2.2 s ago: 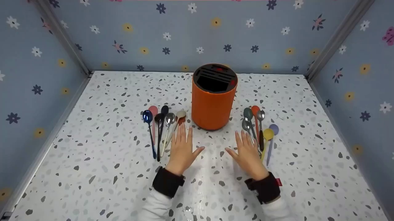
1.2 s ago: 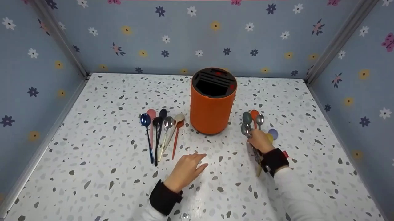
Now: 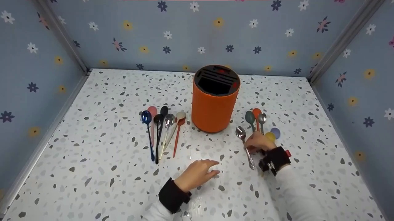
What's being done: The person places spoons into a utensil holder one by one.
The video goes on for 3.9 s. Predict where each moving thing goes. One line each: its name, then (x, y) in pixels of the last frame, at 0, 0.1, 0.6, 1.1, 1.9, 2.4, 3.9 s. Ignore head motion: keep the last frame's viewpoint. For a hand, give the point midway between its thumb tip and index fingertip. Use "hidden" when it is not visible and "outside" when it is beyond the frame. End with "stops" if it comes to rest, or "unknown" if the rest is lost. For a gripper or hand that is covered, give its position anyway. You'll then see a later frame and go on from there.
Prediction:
silver metal spoon: (246, 147) (246, 148) (245, 147) (240, 146) (232, 146) (231, 147) (240, 114)
left hand: (215, 164) (215, 165) (218, 165) (218, 160) (225, 158) (224, 159) (228, 130)
right hand: (240, 144) (240, 145) (240, 144) (235, 142) (226, 143) (226, 143) (236, 110)

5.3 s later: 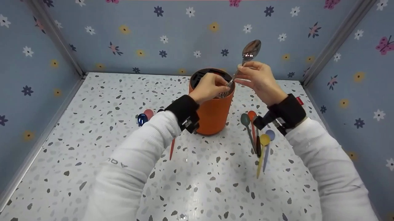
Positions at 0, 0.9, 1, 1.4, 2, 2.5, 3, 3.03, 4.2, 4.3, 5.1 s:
silver metal spoon: (239, 70) (233, 65) (233, 65) (231, 69) (227, 84) (229, 90) stops
left hand: (225, 86) (222, 78) (221, 78) (220, 80) (220, 80) (215, 83) (220, 104) (219, 105) (213, 142) (213, 144) (212, 155)
right hand: (235, 64) (230, 58) (230, 59) (228, 63) (231, 71) (242, 80) (250, 90) (250, 91) (247, 120) (246, 121) (242, 125)

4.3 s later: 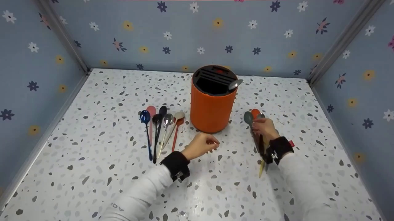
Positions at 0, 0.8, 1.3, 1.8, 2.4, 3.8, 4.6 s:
gray-green spoon: (252, 131) (250, 131) (249, 132) (242, 134) (236, 141) (226, 151) (226, 154)
left hand: (214, 142) (213, 152) (214, 155) (213, 152) (216, 154) (220, 159) (221, 161)
right hand: (249, 120) (245, 123) (243, 124) (238, 127) (231, 134) (224, 143) (224, 143)

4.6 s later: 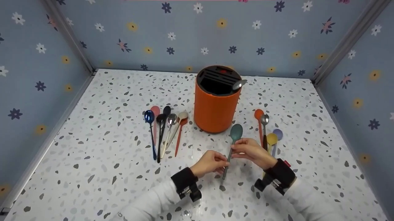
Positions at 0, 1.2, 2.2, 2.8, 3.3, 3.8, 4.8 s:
gray-green spoon: (230, 153) (236, 127) (240, 85) (242, 65) (241, 63) (239, 66) (232, 82)
left hand: (225, 161) (228, 140) (231, 99) (230, 79) (229, 74) (228, 77) (223, 78)
right hand: (228, 143) (233, 120) (238, 78) (239, 59) (238, 56) (236, 61) (252, 68)

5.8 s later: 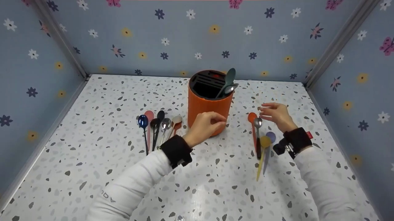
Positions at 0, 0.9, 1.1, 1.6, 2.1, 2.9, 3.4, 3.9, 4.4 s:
yellow plastic spoon: (262, 158) (262, 158) (262, 157) (260, 157) (261, 157) (247, 152) (237, 153) (232, 153) (230, 151)
left hand: (221, 119) (214, 144) (216, 147) (218, 153) (224, 159) stops
right hand: (257, 104) (262, 137) (261, 141) (259, 146) (256, 145) (244, 140) (235, 141) (230, 140) (228, 138)

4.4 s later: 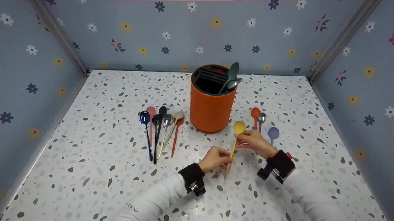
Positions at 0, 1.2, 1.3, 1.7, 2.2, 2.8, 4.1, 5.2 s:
yellow plastic spoon: (233, 147) (234, 129) (234, 127) (233, 117) (234, 101) (237, 78) (236, 65) (223, 79)
left hand: (228, 156) (227, 141) (227, 139) (225, 130) (226, 115) (228, 94) (225, 75) (215, 77)
right hand: (231, 133) (231, 115) (231, 113) (231, 102) (232, 86) (237, 64) (235, 49) (236, 67)

